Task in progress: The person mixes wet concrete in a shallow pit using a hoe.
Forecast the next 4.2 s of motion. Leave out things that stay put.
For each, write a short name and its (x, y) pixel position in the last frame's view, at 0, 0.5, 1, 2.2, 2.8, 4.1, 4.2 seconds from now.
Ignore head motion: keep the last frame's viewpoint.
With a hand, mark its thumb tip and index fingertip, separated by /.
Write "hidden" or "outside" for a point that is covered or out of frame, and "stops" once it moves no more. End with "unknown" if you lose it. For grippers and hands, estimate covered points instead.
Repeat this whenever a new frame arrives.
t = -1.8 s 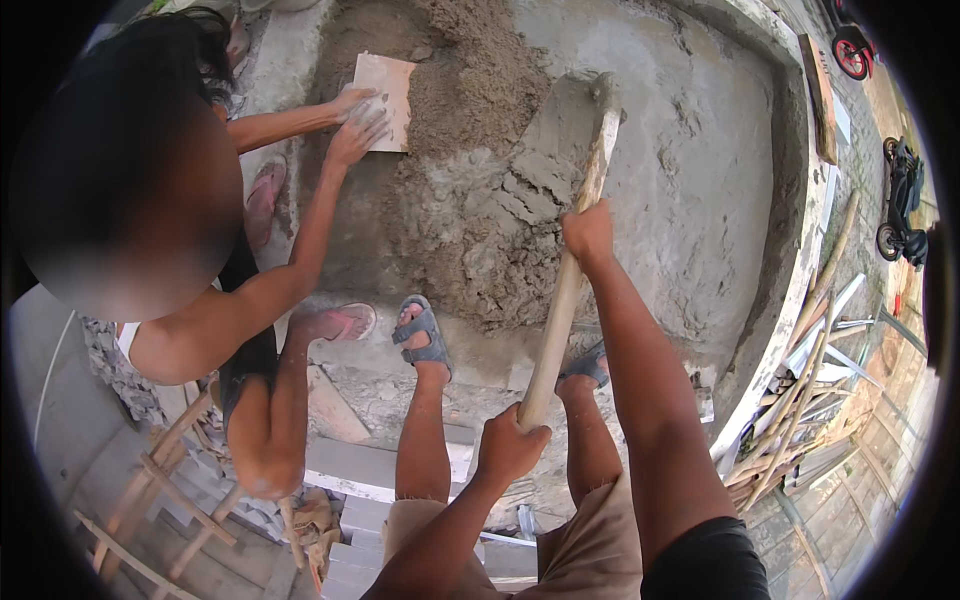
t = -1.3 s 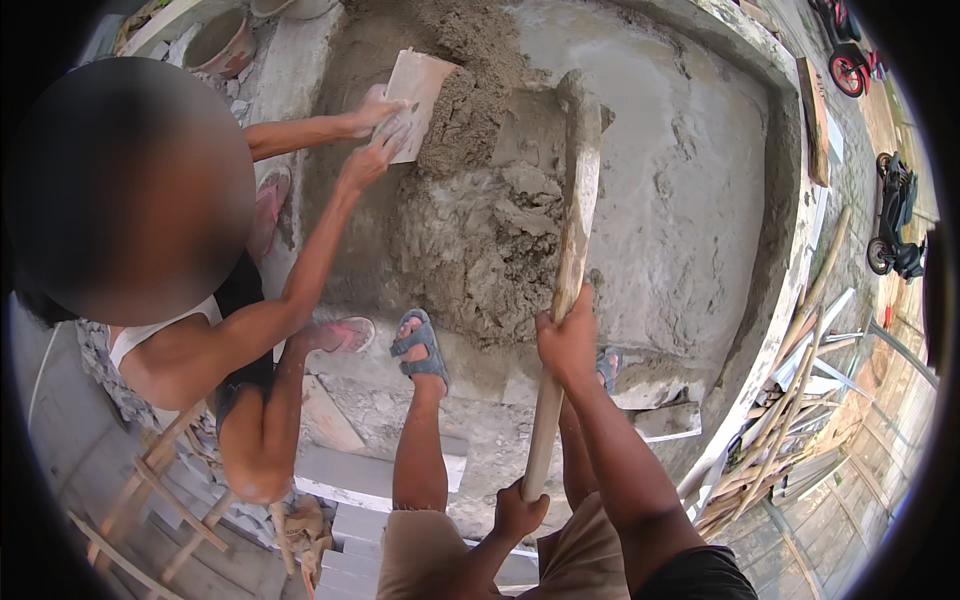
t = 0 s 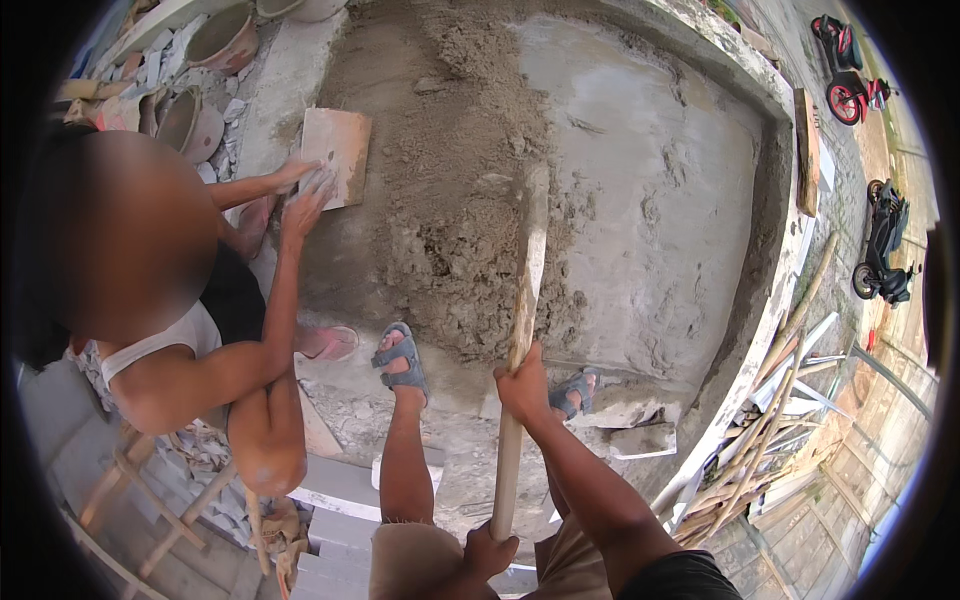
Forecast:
wooden-handled hoe: (528, 292) (614, 168) (552, 283) (514, 351) (575, 371) (652, 244) (663, 237)
left hand: (515, 536)/(503, 530) (555, 269)/(549, 252) (437, 464)/(422, 446) (432, 540)/(402, 525) (386, 524)/(380, 512) (566, 461)/(558, 447) (579, 443)/(570, 427)
right hand: (501, 366)/(525, 344) (581, 187)/(587, 192) (518, 296)/(522, 301) (491, 363)/(495, 365) (479, 411)/(507, 398) (625, 278)/(648, 270) (631, 260)/(655, 254)

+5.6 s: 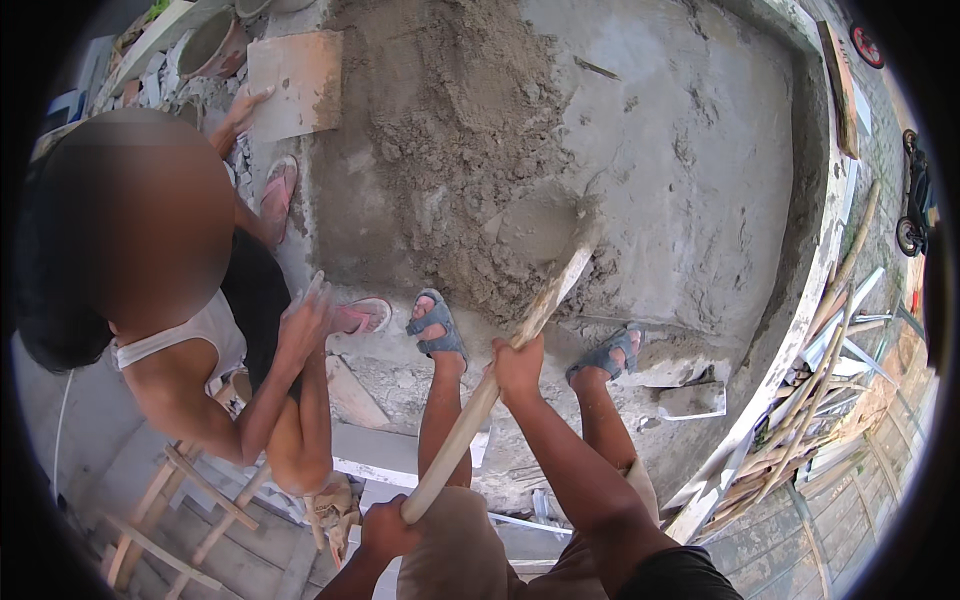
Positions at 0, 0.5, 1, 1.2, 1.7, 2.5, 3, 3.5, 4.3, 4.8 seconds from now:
wooden-handled hoe: (537, 315) (689, 197) (642, 305) (701, 263) (610, 304) (592, 292) (623, 260) (478, 272) (657, 210) (460, 221)
left hand: (417, 526)/(410, 511) (578, 407)/(564, 388) (519, 505)/(509, 489) (592, 480)/(584, 461) (506, 497)/(500, 487) (441, 530)/(440, 511) (541, 464)/(538, 464) (370, 531)/(373, 527) (590, 412)/(582, 417) (346, 490)/(350, 478)
right hand: (496, 346)/(515, 337) (656, 209)/(660, 213) (609, 326)/(628, 318) (675, 291)/(693, 283) (587, 322)/(607, 321) (540, 325)/(573, 319) (608, 284)/(626, 282) (435, 319)/(469, 314) (650, 224)/(662, 223) (433, 255)/(474, 245)

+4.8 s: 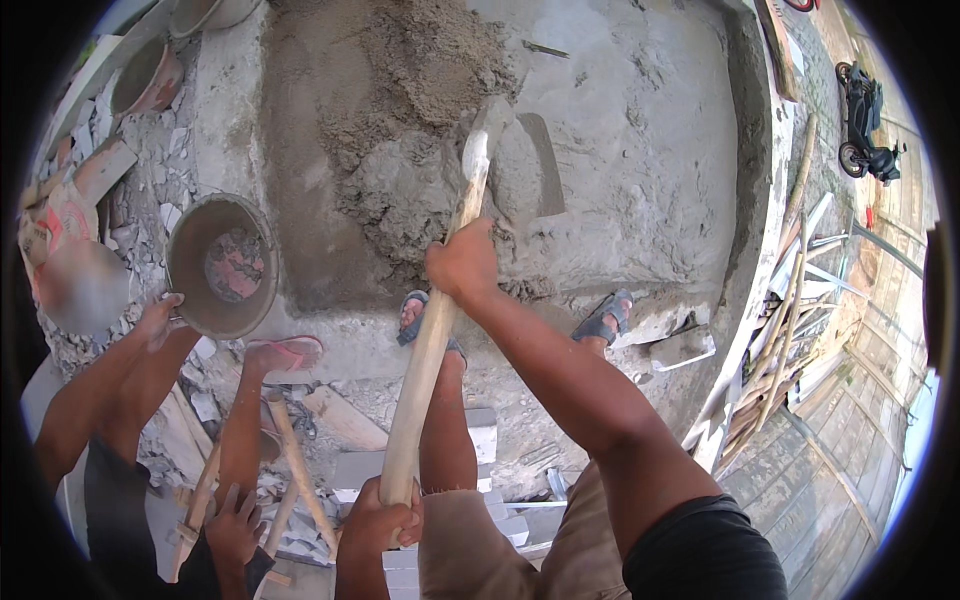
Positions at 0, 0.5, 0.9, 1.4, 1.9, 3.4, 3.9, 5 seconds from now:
wooden-handled hoe: (466, 210) (593, 225) (606, 268) (523, 291) (495, 296) (526, 232) (488, 251) (655, 101)
left hand: (411, 517)/(410, 504) (509, 499)/(503, 486) (543, 459)/(539, 460) (432, 529)/(428, 523) (413, 540)/(407, 527) (638, 447)/(630, 452) (631, 450)/(628, 460) (601, 292)/(586, 284)
right hand: (436, 251)/(474, 235) (564, 260)/(596, 248) (584, 289)/(606, 285) (490, 313)/(512, 305) (434, 375)/(449, 355) (530, 310)/(539, 286) (498, 305)/(510, 287) (621, 121)/(625, 125)

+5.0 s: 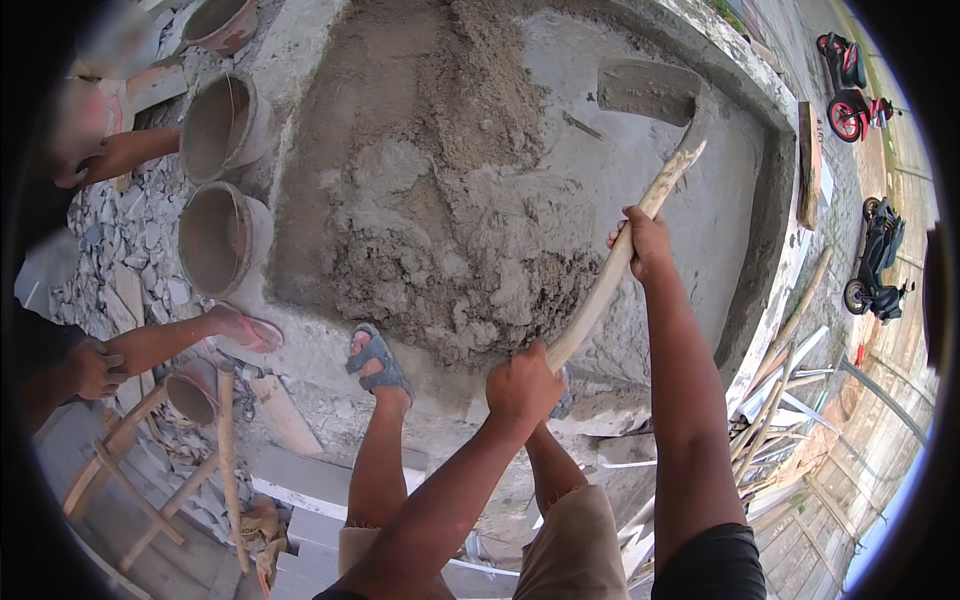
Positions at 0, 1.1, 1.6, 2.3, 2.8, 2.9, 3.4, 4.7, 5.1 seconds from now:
wooden-handled hoe: (654, 198) (440, 370) (610, 362) (391, 385) (444, 298) (467, 268) (453, 327) (565, 313) (399, 356)
left hand: (547, 375)/(534, 363) (237, 493)/(229, 479) (475, 501)/(443, 477) (194, 500)/(186, 485) (292, 502)/(287, 489) (344, 495)/(335, 484) (395, 547)/(387, 542) (400, 407)/(399, 389) (213, 445)/(209, 431)
right hand: (616, 212)/(619, 216) (400, 382)/(432, 391) (571, 357)/(581, 364) (339, 390)/(367, 395) (398, 320)/(423, 318) (433, 287)/(455, 286) (429, 360)/(454, 351) (542, 308)/(538, 312) (363, 351)/(372, 361)

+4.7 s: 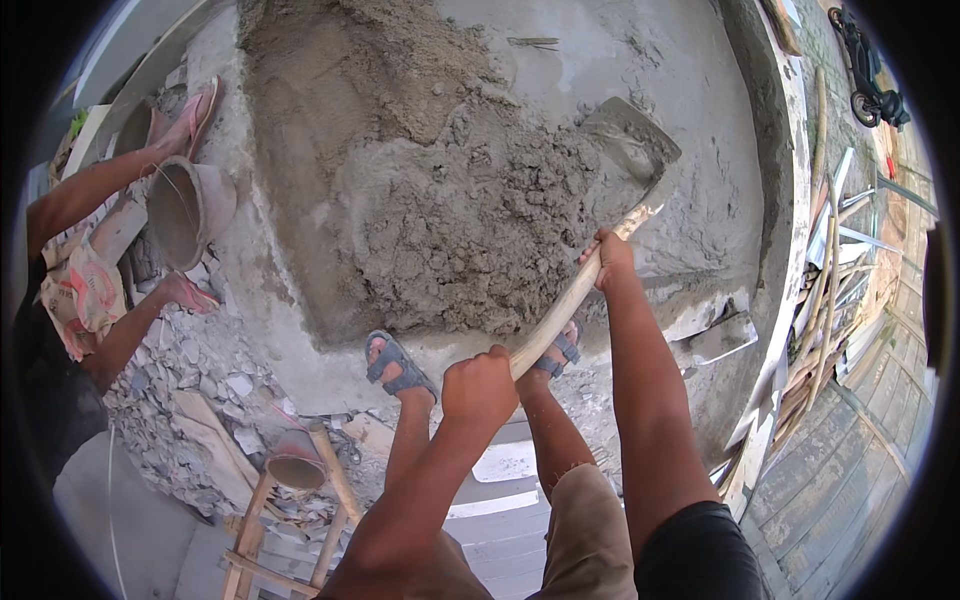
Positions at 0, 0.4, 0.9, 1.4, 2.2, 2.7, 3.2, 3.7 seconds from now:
wooden-handled hoe: (624, 229) (480, 337) (656, 276) (506, 337) (521, 199) (521, 245) (521, 301) (435, 246)
left hand: (501, 388)/(493, 371) (339, 497)/(330, 485) (475, 427)/(474, 413) (325, 449)/(317, 436) (532, 474)/(520, 471) (606, 482)/(597, 483) (632, 500)/(623, 499) (611, 441)/(610, 450)
right hand: (600, 231)/(597, 237) (445, 348)/(458, 352) (615, 284)/(616, 288) (469, 331)/(466, 336) (489, 252)/(498, 248) (505, 335)/(511, 318) (520, 361)/(529, 351) (451, 282)/(464, 282)

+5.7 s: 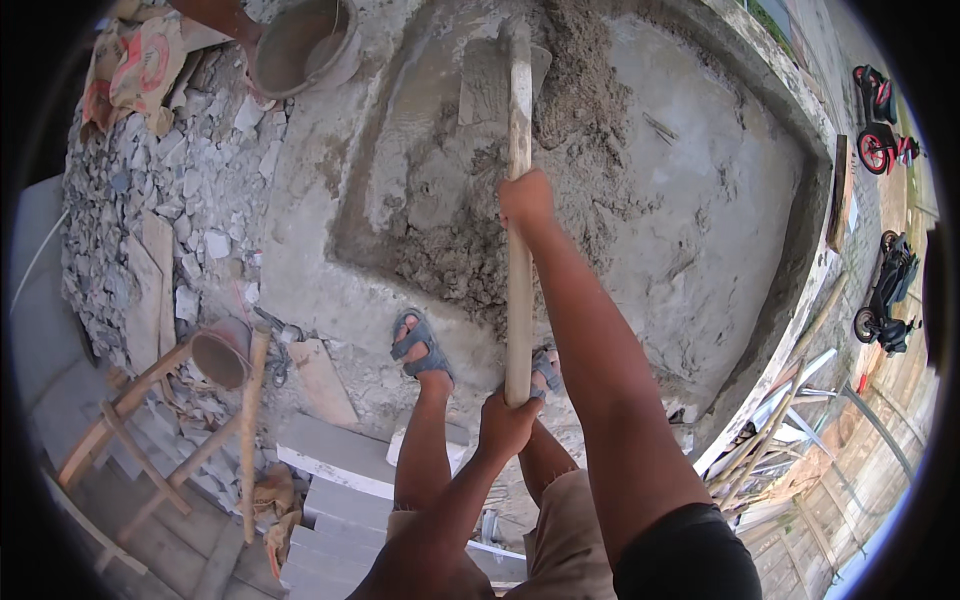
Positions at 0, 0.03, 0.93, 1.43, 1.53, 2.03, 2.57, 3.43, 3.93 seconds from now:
wooden-handled hoe: (521, 157) (510, 174) (465, 279) (481, 134) (459, 138) (514, 232) (534, 197) (573, 327) (558, 291)
left hand: (535, 413)/(529, 419) (540, 413)/(534, 421) (548, 497)/(540, 510) (468, 342)/(449, 332) (445, 289)/(427, 276) (545, 451)/(522, 443) (504, 457)/(485, 446) (551, 562)/(538, 547) (524, 510)/(514, 512)
right hand: (496, 198)/(508, 199) (495, 201)/(507, 204) (460, 320)/(473, 312) (454, 164)/(474, 158) (440, 170)/(460, 161) (506, 269)/(520, 256) (499, 247)/(518, 228) (546, 387)/(568, 371) (536, 316)/(546, 310)

